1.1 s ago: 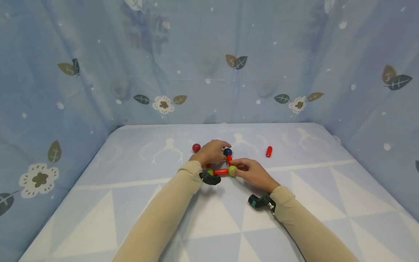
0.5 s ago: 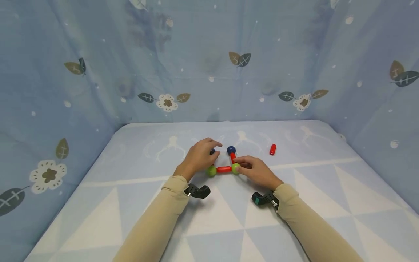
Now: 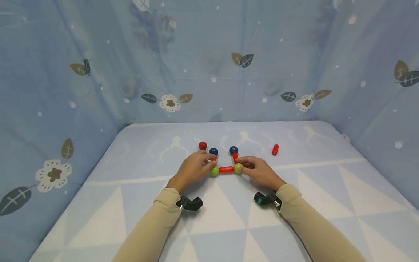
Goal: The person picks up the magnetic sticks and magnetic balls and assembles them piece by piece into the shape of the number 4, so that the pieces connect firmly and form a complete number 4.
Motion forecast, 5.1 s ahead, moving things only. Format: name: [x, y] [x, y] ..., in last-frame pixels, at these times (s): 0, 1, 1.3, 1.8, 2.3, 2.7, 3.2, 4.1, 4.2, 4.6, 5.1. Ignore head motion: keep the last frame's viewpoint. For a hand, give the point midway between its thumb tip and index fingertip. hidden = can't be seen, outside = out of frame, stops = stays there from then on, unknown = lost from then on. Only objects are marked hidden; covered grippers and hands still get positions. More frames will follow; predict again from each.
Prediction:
red magnetic stick: [275, 150] [275, 150] [275, 150] [275, 150] [275, 150] [274, 150] [274, 149] [275, 149] [274, 150] [271, 152] [264, 152]
right hand: [235, 165] [235, 165] [237, 164] [254, 152] [277, 148] [276, 149] [273, 145] [274, 150] [275, 150] [271, 151] [265, 152]

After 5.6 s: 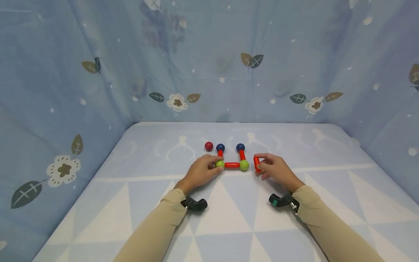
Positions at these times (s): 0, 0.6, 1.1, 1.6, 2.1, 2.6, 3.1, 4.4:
red magnetic stick: [257, 164] [250, 174] stops
left hand: [221, 164] [221, 164] [221, 164] [222, 164] [222, 163] [222, 163] [222, 164] [216, 154]
right hand: [256, 161] [248, 170] [245, 171] [245, 171] [246, 168] stops

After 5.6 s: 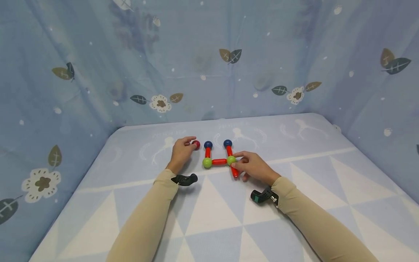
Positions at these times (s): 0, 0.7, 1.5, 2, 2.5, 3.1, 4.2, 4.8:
red magnetic ball: [196, 145] [196, 145] [202, 155] [218, 166] [230, 176] [234, 180] stops
left hand: [194, 141] [195, 143] [203, 152] [218, 164] [230, 176] [235, 180] stops

